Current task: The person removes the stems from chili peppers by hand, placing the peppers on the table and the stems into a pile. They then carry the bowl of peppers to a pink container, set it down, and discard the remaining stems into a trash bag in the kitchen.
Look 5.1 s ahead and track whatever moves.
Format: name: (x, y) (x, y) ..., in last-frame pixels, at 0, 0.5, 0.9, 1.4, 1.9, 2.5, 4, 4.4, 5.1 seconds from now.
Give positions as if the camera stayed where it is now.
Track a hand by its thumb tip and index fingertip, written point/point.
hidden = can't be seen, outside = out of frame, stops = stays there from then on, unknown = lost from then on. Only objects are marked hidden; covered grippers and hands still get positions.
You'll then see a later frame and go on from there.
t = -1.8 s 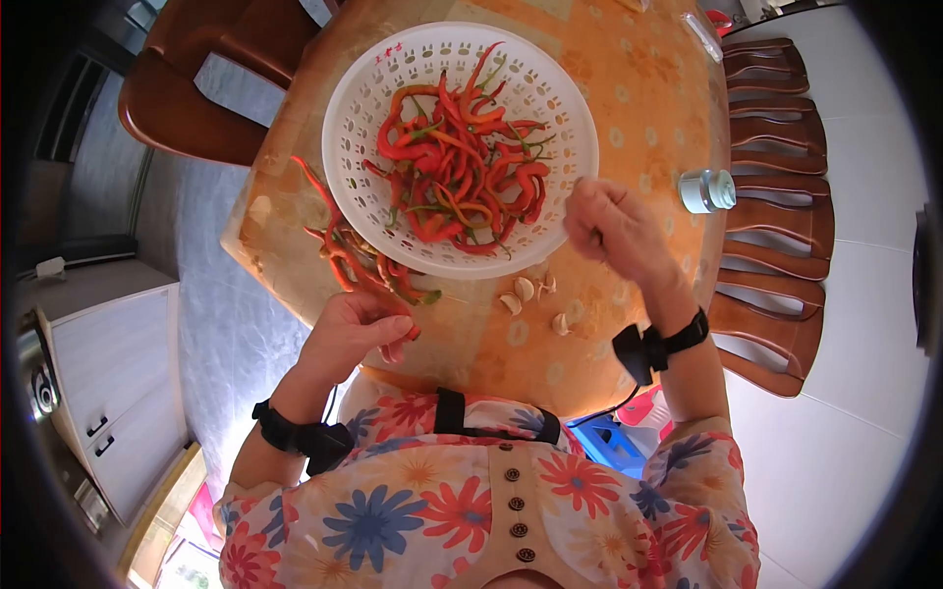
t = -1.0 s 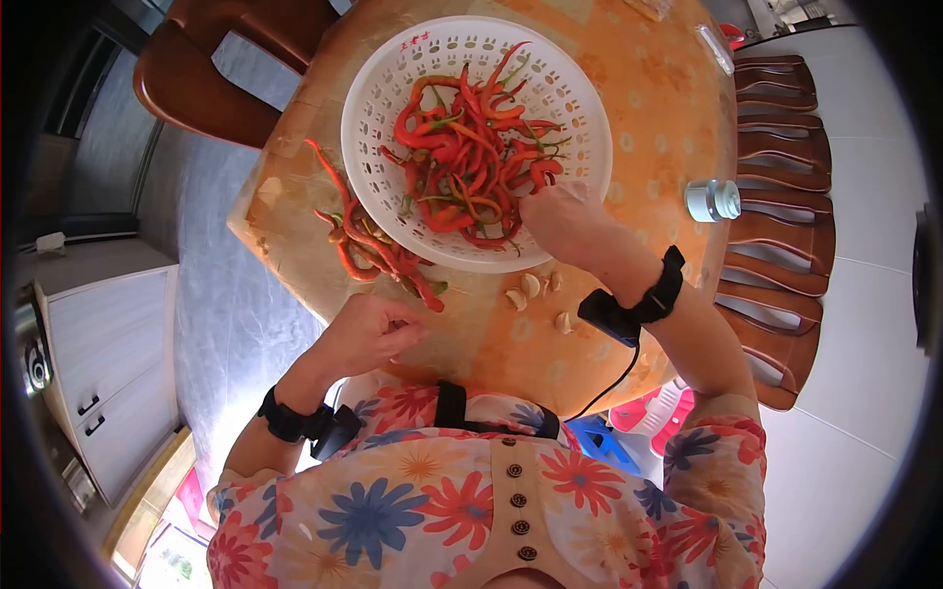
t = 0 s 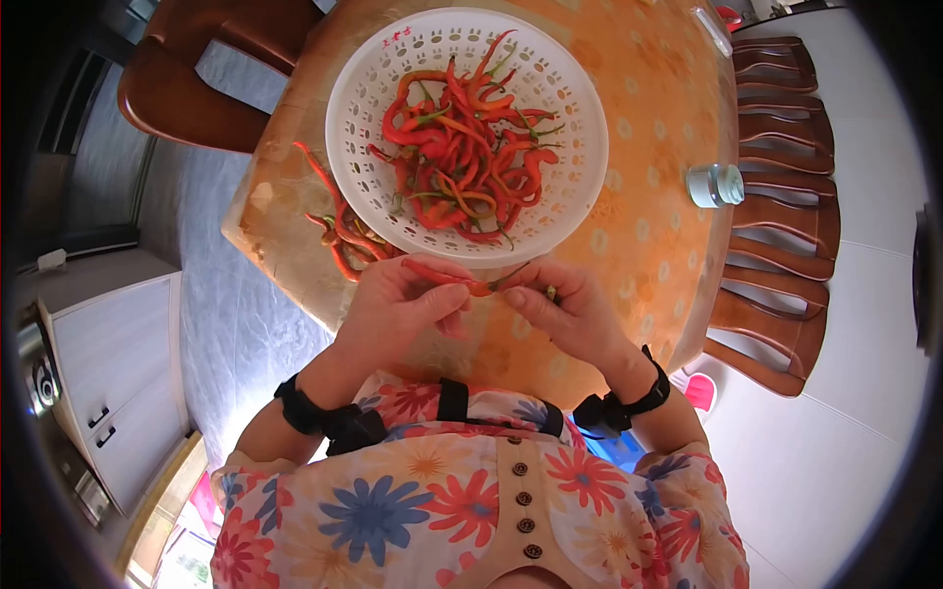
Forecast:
slender red chili pepper: (449, 278) (448, 333) (431, 329) (377, 269) hidden hidden hidden hidden hidden
curled green-brown chili pepper: hidden hidden hidden hidden hidden hidden hidden (495, 120) (442, 215)
bunch of green chili stems: (551, 293) (509, 323) (511, 338) (498, 303) (552, 330) hidden hidden hidden hidden
left hand: (458, 289)/(470, 275) (443, 337)/(456, 321) (449, 338)/(454, 332) (391, 285)/(390, 256) (390, 269)/(389, 236) (381, 253)/(384, 237) (390, 233)/(398, 235) (388, 235)/(397, 234) (400, 239)/(409, 239)
right hand: (509, 295)/(502, 289) (486, 318)/(482, 344) (475, 341)/(477, 359) (472, 267)/(467, 288) (543, 308)/(536, 323) (567, 127)/(550, 151) (490, 152)/(494, 145) (515, 136)/(527, 132) (462, 231)/(458, 231)

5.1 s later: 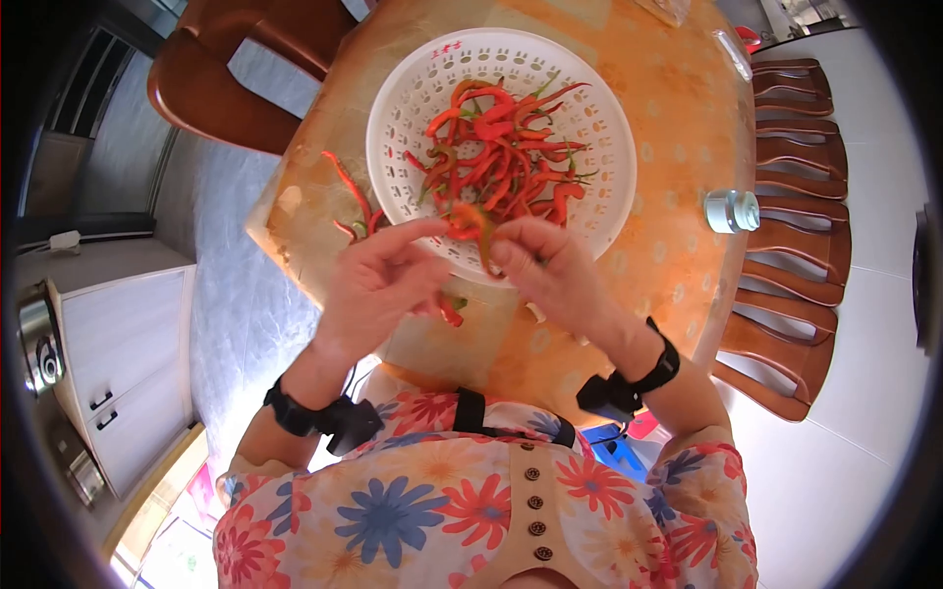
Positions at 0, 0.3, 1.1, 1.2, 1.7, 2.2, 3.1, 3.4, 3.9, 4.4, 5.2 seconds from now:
curled green-brown chili pepper: (480, 233) (460, 272) (481, 336) (486, 343) (473, 310) (487, 310) stops
thin dark red chili pepper: hidden hidden hidden hidden hidden (479, 234) (474, 271) (466, 285) (458, 401) (464, 335) (448, 330)
bunch of green chili stems: hidden (541, 290) (553, 325) (561, 330) (623, 290) hidden hidden (530, 330) (538, 390) (509, 335) (589, 308)
left hand: (437, 253)/(445, 253) (461, 281)/(465, 280) (477, 342)/(487, 329) (486, 349)/(495, 337) (467, 319)/(477, 290) (457, 318)/(465, 296) (465, 300)/(469, 268) (471, 325)/(478, 300) (465, 394)/(476, 380) (475, 339)/(477, 333) (450, 178)/(454, 171)
right hand: (496, 248)/(491, 248) (495, 294)/(492, 282) (513, 336)/(512, 342) (523, 344)/(524, 353) (619, 255)/(622, 280) (487, 229)/(483, 216) (505, 279)/(502, 303) (493, 335)/(486, 318) (496, 417)/(492, 406) (484, 347)/(485, 342) (567, 319)/(578, 338)

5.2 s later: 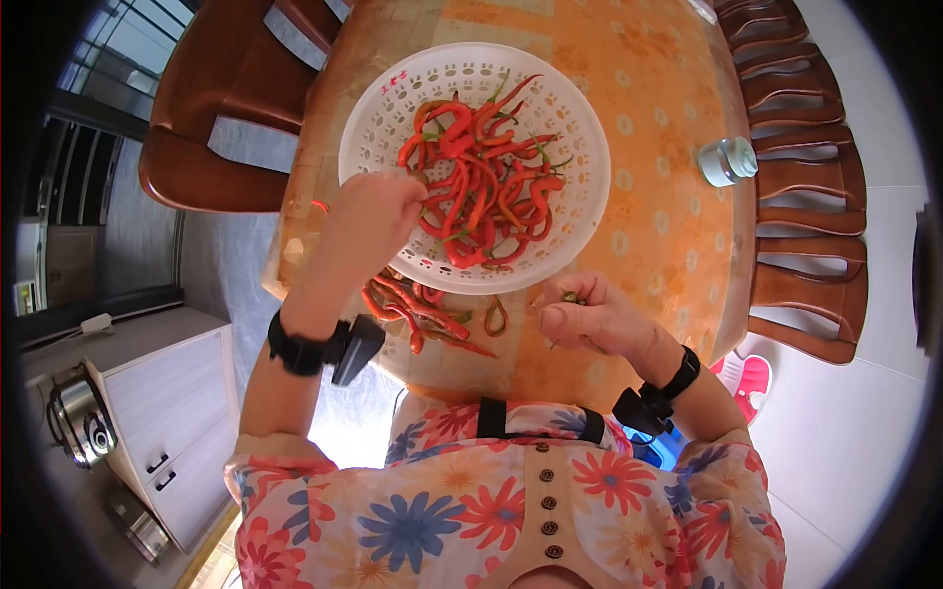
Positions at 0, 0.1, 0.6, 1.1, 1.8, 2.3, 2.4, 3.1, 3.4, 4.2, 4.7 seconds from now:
curved red-orange chili pepper: hidden hidden hidden hidden (517, 179) (539, 186) (537, 172) (532, 198) (553, 200) (505, 304) (501, 367)
bunch of green chili stems: (569, 299) (568, 298) (588, 280) (592, 260) (637, 237) (649, 244) (646, 243) (590, 232) (589, 222) (558, 307) (574, 348)
left hand: (416, 204)/(420, 196) (419, 189)/(422, 185) (386, 186)/(398, 171) (392, 207)/(403, 204) (533, 217)/(534, 216) (529, 181)/(533, 176) (533, 164)/(532, 161) (537, 199)/(546, 199) (545, 198)/(552, 207) (504, 279)/(510, 271) (499, 337)/(513, 339)
right hand: (546, 315)/(565, 331) (547, 308)/(560, 333) (560, 276)/(545, 298) (566, 254)/(552, 272) (613, 223)/(598, 235) (623, 231)/(611, 243) (621, 231)/(609, 243) (560, 225)/(548, 213) (563, 217)/(554, 217) (526, 318)/(517, 323) (539, 372)/(532, 381)

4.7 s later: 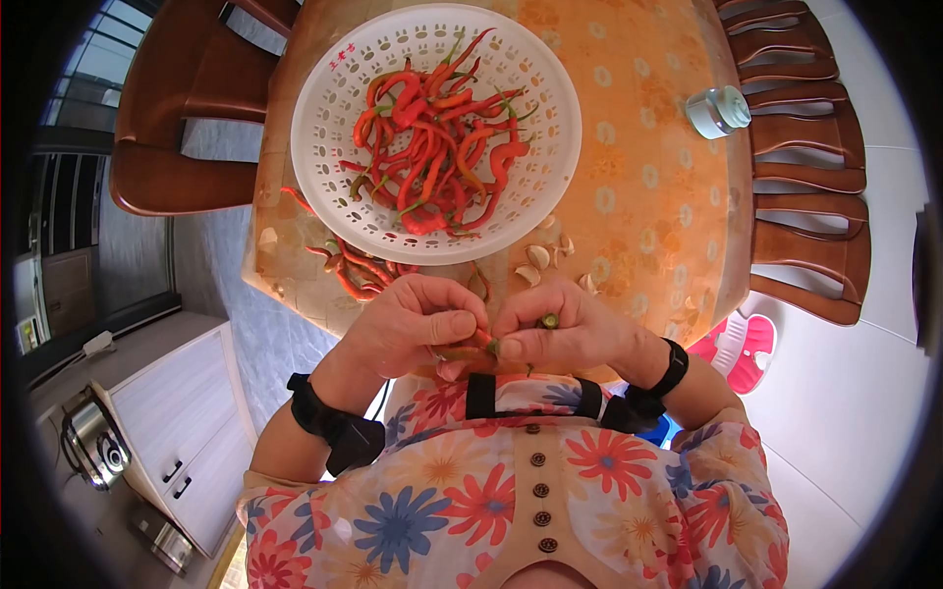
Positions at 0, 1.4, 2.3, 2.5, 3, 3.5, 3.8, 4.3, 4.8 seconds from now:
curved red-orange chili pepper: (469, 346) (545, 292) (545, 292) (545, 292) (545, 292) (545, 292) (545, 292) (540, 297) (456, 291)
red chili pepper: hidden (472, 179) (476, 208) (485, 238) (489, 297) (507, 346) (478, 330) (453, 292) hidden
bunch of green chili stems: (547, 321) (617, 263) (595, 224) (567, 246) (548, 285) (553, 344) (603, 308) stops
left hand: (464, 312)/(480, 313) (475, 179)/(465, 171) (469, 209)/(484, 192) (481, 246)/(496, 223) (485, 299)/(502, 276) (495, 347)/(508, 338) (489, 329)/(493, 317) (540, 308)/(520, 302) (446, 304)/(445, 291)
right hand: (507, 350)/(503, 360) (583, 277)/(568, 276) (553, 221)/(533, 235) (521, 248)/(508, 266) (506, 304)/(502, 312) (528, 354)/(524, 349) (578, 324)/(574, 324) (597, 331)/(593, 324) (597, 331)/(592, 340)

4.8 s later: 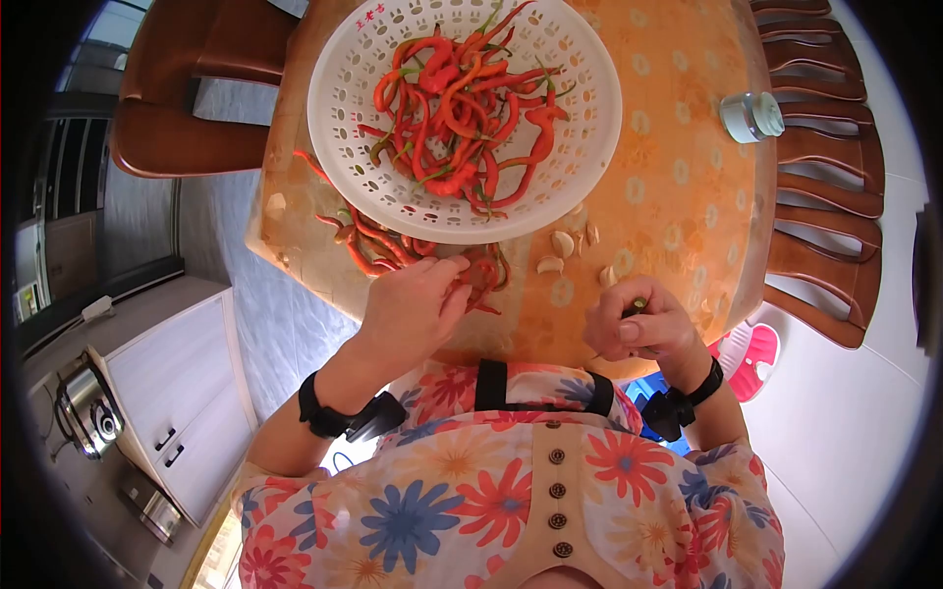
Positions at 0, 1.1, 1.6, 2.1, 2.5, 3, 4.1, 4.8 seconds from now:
long orange chili pepper: (457, 100) (480, 152) (480, 320) (456, 347) (455, 357) (439, 346) (458, 280) (458, 280)
bunch of green chili stems: (637, 306) (620, 315) (588, 284) (541, 317) (545, 310) (576, 321) (596, 283) (592, 279)
left hand: (465, 287)/(465, 274) (458, 129)/(473, 132) (507, 269)/(512, 282) (493, 303)/(500, 311) (490, 320)/(494, 322) (471, 318)/(481, 310) (389, 128)/(382, 126) (397, 126)/(397, 123)
right hand: (628, 333)/(620, 340) (586, 254)/(573, 290) (556, 244)/(543, 275) (517, 335)/(519, 329) (521, 330)/(523, 327) (534, 297)/(542, 314) (557, 244)/(547, 248) (559, 254)/(553, 252)

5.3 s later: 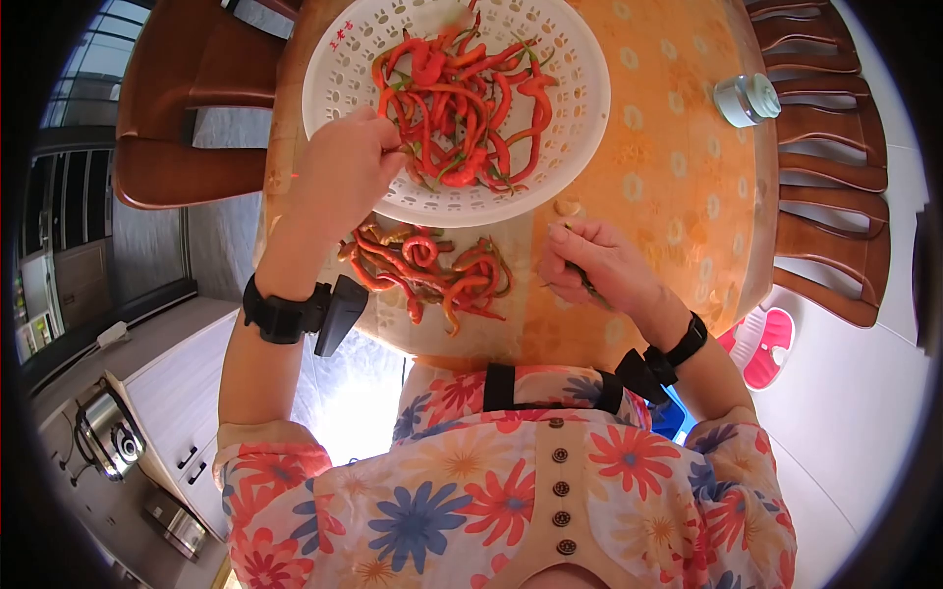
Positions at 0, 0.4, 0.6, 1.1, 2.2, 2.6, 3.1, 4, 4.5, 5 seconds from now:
brownish-red chili pepper: hidden hidden hidden hidden (407, 121) (474, 196) (470, 256) (446, 264) stops
bunch of green chili stems: (582, 278) (579, 278) (575, 280) (582, 280) (548, 202) (560, 195) (518, 265) (590, 271) (595, 288) (581, 288)
left hand: (401, 159)/(393, 151) (397, 150)/(395, 139) (409, 148)/(410, 137) (413, 163)/(423, 155) (411, 118)/(415, 107) (441, 197)/(453, 180) (457, 258)/(462, 240) (402, 146)/(393, 135) (412, 128)/(407, 133) (406, 159)/(412, 150)
right hand: (555, 233)/(563, 267) (553, 232)/(557, 271) (547, 235)/(548, 272) (550, 234)/(547, 269) (518, 196)/(503, 189) (531, 203)/(503, 210) (500, 277)/(495, 298) (569, 297)/(584, 317) (574, 235)/(593, 295) (559, 240)/(568, 298)

